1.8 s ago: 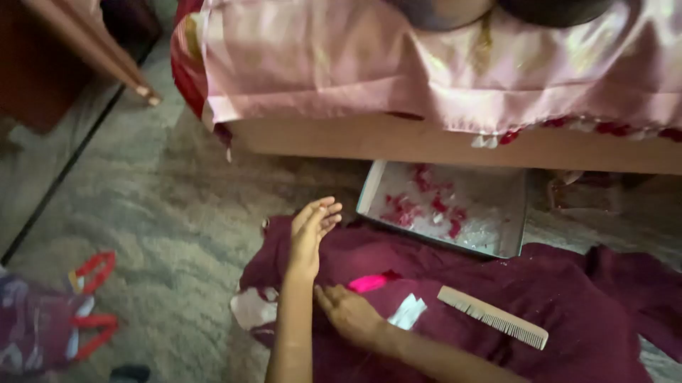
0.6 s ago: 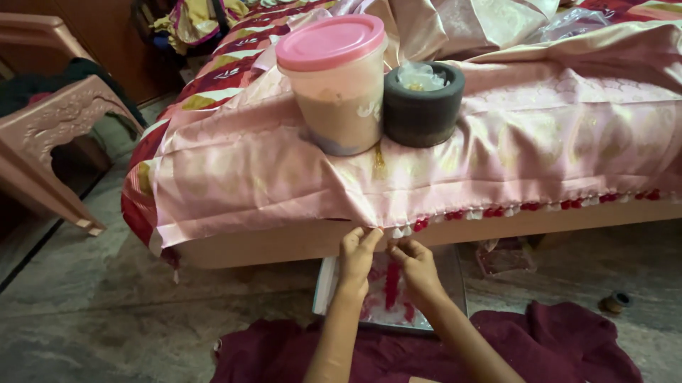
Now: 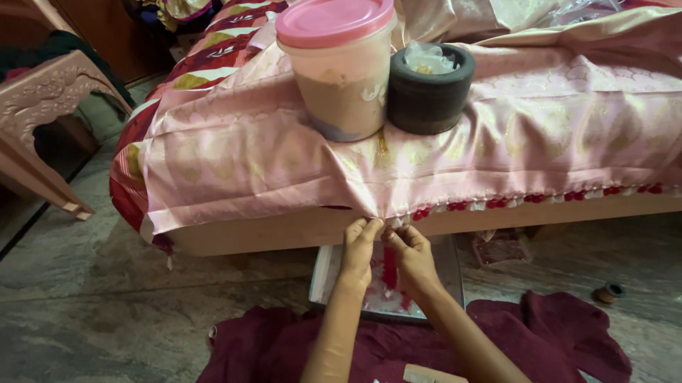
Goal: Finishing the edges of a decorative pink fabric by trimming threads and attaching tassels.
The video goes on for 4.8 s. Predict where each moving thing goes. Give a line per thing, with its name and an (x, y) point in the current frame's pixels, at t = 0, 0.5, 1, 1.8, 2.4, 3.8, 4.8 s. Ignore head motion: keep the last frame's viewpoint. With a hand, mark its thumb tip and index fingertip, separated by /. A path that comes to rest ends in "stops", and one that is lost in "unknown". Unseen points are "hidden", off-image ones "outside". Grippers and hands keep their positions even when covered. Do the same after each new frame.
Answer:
red thread tassel: (390, 266) (390, 266) (383, 270) (392, 271) (393, 268) (391, 269) (383, 247)
left hand: (379, 220)/(386, 222) (379, 220)/(385, 225) (375, 219)/(379, 224) (380, 220)/(383, 226) (379, 221)/(384, 223) (380, 219)/(385, 222) (375, 207)/(386, 216)
right hand: (389, 233)/(386, 231) (390, 231)/(386, 231) (389, 233)/(385, 231) (392, 236)/(390, 235) (392, 236)/(390, 235) (391, 237)/(388, 236) (389, 223)/(387, 214)

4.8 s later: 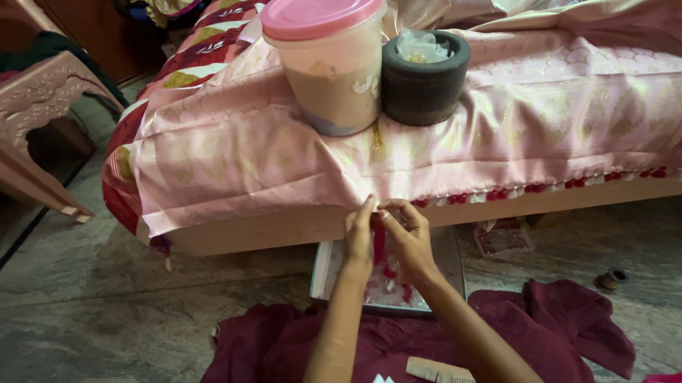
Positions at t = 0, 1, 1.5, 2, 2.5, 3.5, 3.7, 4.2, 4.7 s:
red thread tassel: (378, 240) (387, 246) (391, 248) (389, 237) (383, 231) (391, 154) (403, 166) (391, 266) (381, 231)
left hand: (369, 200)/(381, 210) (379, 209)/(373, 211) (389, 203)/(393, 198) (381, 206)/(394, 198) (376, 207)/(392, 200) (385, 210)/(394, 205) (382, 215)/(386, 203) (383, 222)/(372, 220) (378, 227)/(367, 231)
right hand: (383, 216)/(381, 207) (395, 211)/(387, 214) (395, 186)/(387, 185) (392, 174)/(389, 172) (390, 171)/(388, 168) (415, 66)/(420, 65) (443, 83)/(449, 82) (400, 308)/(397, 311) (395, 213)/(383, 221)

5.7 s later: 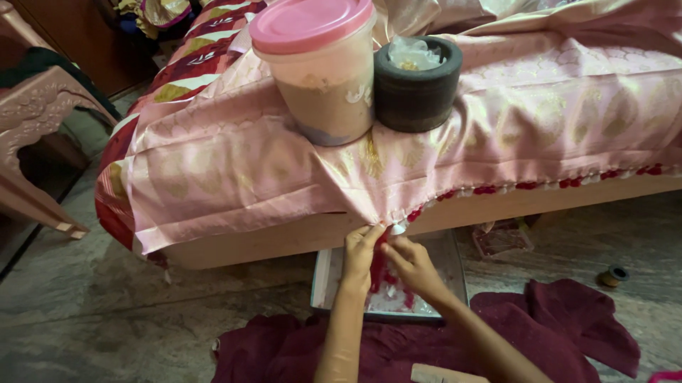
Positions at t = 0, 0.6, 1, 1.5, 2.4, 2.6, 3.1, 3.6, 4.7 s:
red thread tassel: (378, 262) (386, 255) (383, 252) (381, 255) (385, 255) (381, 251) (387, 258) (383, 248) (386, 277)
beige comb: (448, 376) (442, 306) (434, 223) (434, 246) (463, 255) (461, 250) (458, 256) (452, 255) outside
left hand: (381, 225)/(388, 229) (382, 226)/(391, 231) (375, 221)/(382, 225) (374, 221)/(381, 224) (379, 223)/(386, 229) (381, 223)/(385, 229) (380, 225)/(387, 231) (380, 224)/(384, 230) (384, 243)/(391, 242)
right hand: (385, 250)/(386, 253) (458, 311)/(458, 325) (439, 231)/(419, 218) (441, 239)/(426, 232) (434, 239)/(417, 231) (432, 234)/(417, 228) (430, 238)/(416, 231) (430, 238)/(420, 232) (401, 256)/(390, 248)

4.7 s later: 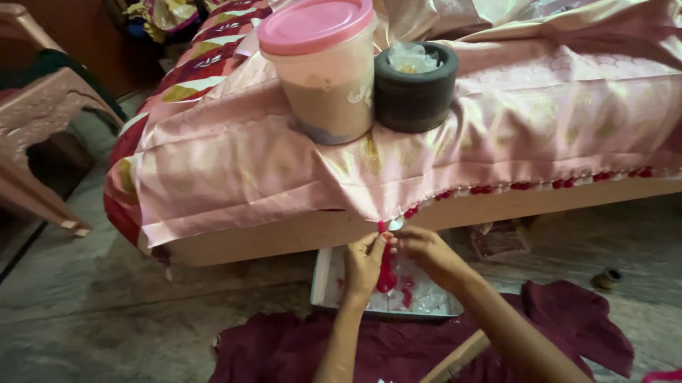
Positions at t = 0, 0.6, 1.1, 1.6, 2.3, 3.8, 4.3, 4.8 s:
red thread tassel: (386, 268) (382, 258) (389, 253) (385, 263) (384, 261) (383, 251) (380, 248) (380, 246)
left hand: (385, 235)/(391, 234) (380, 232)/(387, 238) (386, 229)/(387, 230) (383, 225)/(385, 231) (382, 226)/(382, 230) (379, 223)/(378, 221) stops
right hand: (401, 248)/(390, 241) (386, 240)/(377, 244) (391, 244)/(386, 234) (385, 158)/(386, 152) (392, 165)/(392, 162) unknown

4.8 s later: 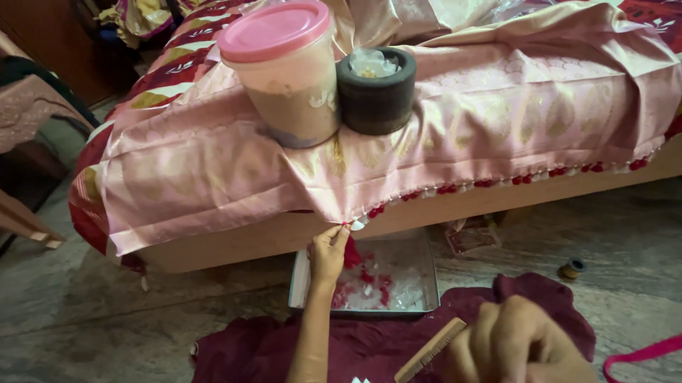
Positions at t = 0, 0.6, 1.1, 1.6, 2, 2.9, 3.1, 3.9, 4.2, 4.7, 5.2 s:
left hand: (347, 226)/(346, 224) (348, 227)/(346, 226) (353, 228)/(351, 227) (352, 229)/(351, 229) (352, 232)/(361, 233) (357, 235)/(356, 232) (358, 236)/(358, 234) (346, 233)/(352, 231) (348, 233)/(356, 233) (353, 232)/(350, 228) (350, 233)/(356, 231)

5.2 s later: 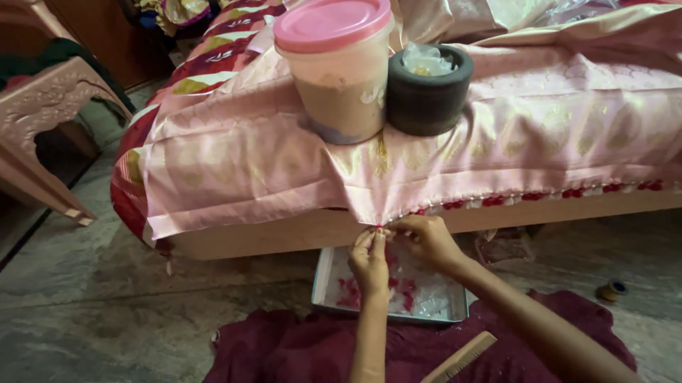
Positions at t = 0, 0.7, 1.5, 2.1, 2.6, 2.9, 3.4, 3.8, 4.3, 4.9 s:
red thread tassel: (385, 249) (384, 245) (383, 240) (396, 261) (392, 265) (400, 260) (394, 269) stops
left hand: (381, 233)/(387, 232) (385, 235)/(382, 231) (384, 243)/(381, 238) (388, 237)/(389, 239) (391, 240)/(382, 238) (395, 243)/(395, 233) (390, 238)/(391, 235) (391, 241)/(388, 241) (383, 237)/(384, 235) (382, 238)/(379, 239)
right hand: (394, 234)/(389, 225) (373, 226)/(373, 223) (399, 245)/(392, 235) (400, 231)/(401, 228) (398, 233)/(393, 234) (401, 231)/(396, 231) (401, 242)/(401, 240) (402, 243)/(397, 233) (406, 246)/(404, 244) (404, 247)/(400, 244)

